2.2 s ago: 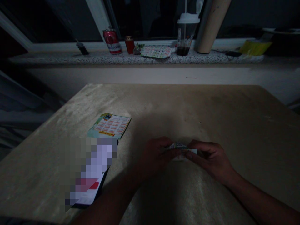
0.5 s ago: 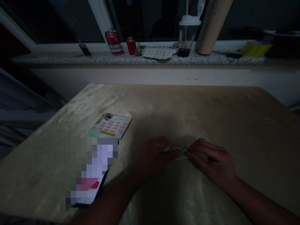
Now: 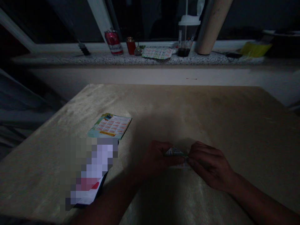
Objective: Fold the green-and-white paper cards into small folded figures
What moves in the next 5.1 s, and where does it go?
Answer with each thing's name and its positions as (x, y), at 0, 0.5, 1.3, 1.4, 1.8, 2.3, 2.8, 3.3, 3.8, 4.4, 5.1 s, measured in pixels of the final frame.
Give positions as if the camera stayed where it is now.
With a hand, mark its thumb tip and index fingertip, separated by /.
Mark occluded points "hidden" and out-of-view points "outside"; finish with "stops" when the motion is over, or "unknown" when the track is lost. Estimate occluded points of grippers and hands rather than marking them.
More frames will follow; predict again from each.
folded green-and-white paper card: (176, 154) (177, 158) (179, 157) (179, 157) (179, 158) (180, 159) (185, 159) (183, 160) (178, 154) (179, 154) (178, 151)
left hand: (184, 161)/(178, 163) (187, 163)/(181, 164) (183, 157)/(178, 159) (183, 157)/(177, 158) (184, 158)/(178, 160) (185, 158)/(180, 159) (186, 158)/(182, 147) (169, 158)/(176, 152) (165, 158)/(165, 156) (168, 160)/(168, 162) (172, 156)/(174, 149)
right hand: (190, 160)/(190, 168) (187, 159)/(199, 171) (195, 151)/(189, 161) (193, 153)/(191, 162) (190, 155)/(193, 164) (195, 151)/(191, 160) (192, 158)/(186, 155) (185, 150)/(176, 145) (186, 168)/(188, 161) (188, 165)/(187, 165) (189, 156)/(186, 156)

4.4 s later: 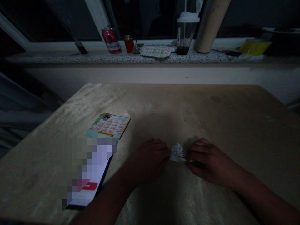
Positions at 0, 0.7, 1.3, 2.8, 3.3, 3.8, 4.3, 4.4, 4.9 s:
left hand: (168, 159)/(167, 162) (172, 156)/(173, 148) (171, 152)/(172, 144) (171, 151)/(170, 142) (171, 151)/(170, 144) (171, 151)/(169, 151) (171, 151)/(169, 151) (171, 151)/(168, 152) (175, 154)/(169, 152)
right hand: (188, 165)/(187, 165) (189, 155)/(186, 155) (185, 154)/(188, 156) (185, 152)/(186, 155) (185, 152)/(184, 154) (185, 153)/(185, 154) (181, 154)/(182, 151) stops

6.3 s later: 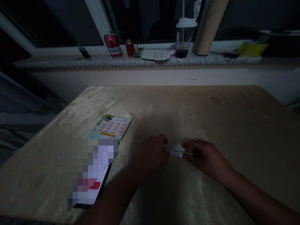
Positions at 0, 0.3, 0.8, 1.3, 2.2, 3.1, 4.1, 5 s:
folded green-and-white paper card: (178, 151) (178, 151) (177, 151) (180, 143) (184, 137) (182, 138) (183, 136) (182, 139)
left hand: (166, 153)/(166, 145) (166, 152)/(167, 145) (168, 153)/(169, 147) (172, 146)/(170, 137) (172, 146)/(172, 144) (172, 144)/(169, 146) (177, 143)/(172, 139) (181, 144)/(184, 151)
right hand: (187, 155)/(185, 153) (191, 155)/(191, 156) (188, 156)/(182, 152) (185, 151)/(185, 148) (196, 147)/(198, 147) (193, 145)/(196, 151) (194, 143)/(203, 147) (192, 147)/(201, 145)

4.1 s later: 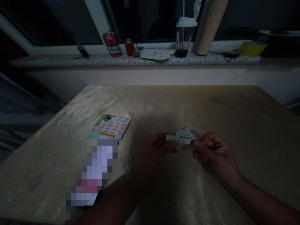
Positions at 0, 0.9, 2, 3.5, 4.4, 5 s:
folded green-and-white paper card: (183, 136) (182, 139) (179, 145) (184, 156) (172, 143) (171, 149)
left hand: (177, 144)/(172, 139) (181, 144)/(184, 152) (182, 152)/(184, 157) (181, 156)/(183, 157) (183, 150)/(180, 156) (185, 152)/(180, 160)
right hand: (194, 143)/(203, 147) (192, 147)/(201, 145) (190, 151)/(196, 146) (190, 159)/(189, 159) (189, 156)/(185, 156) (189, 150)/(192, 149)

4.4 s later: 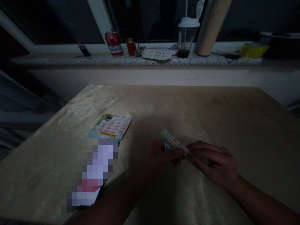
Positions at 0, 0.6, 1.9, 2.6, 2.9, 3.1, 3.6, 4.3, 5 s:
folded green-and-white paper card: (173, 143) (172, 150) (173, 148) (174, 147) (173, 147) (180, 157) (181, 168) (174, 175) (173, 178)
left hand: (185, 150)/(182, 157) (186, 153)/(182, 161) (187, 154)/(181, 159) (186, 155)/(184, 159) (185, 155)/(183, 158) (189, 173)/(182, 173) (184, 158)/(181, 161) (185, 165)/(184, 165) (183, 172)/(185, 172)
right hand: (191, 157)/(187, 157) (190, 151)/(193, 150) (191, 153)/(193, 158) (190, 154)/(192, 158) (193, 151)/(191, 159) (188, 156)/(186, 158) (186, 156)/(187, 158) (191, 170)/(188, 170) (194, 180)/(188, 178)

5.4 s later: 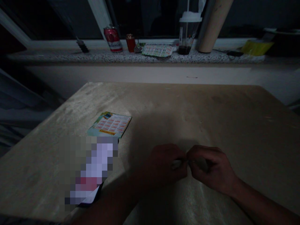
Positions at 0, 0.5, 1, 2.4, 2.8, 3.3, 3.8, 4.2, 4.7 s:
folded green-and-white paper card: (177, 164) (178, 163) (177, 163) (180, 155) (180, 156) (180, 157) stops
left hand: (185, 165)/(186, 166) (185, 163)/(186, 164) (186, 161)/(187, 163) (183, 157)/(183, 160) (182, 158)/(183, 160) (183, 158)/(184, 162) (183, 158)/(184, 162) (183, 159)/(185, 161) (182, 161)/(184, 160)
right hand: (191, 163)/(191, 167) (189, 163)/(188, 165) (190, 161)/(188, 164) (191, 158)/(189, 160) (192, 158)/(189, 159) (192, 159)/(191, 161) (191, 161)/(188, 162) (190, 158)/(189, 161) (187, 159)/(187, 161)

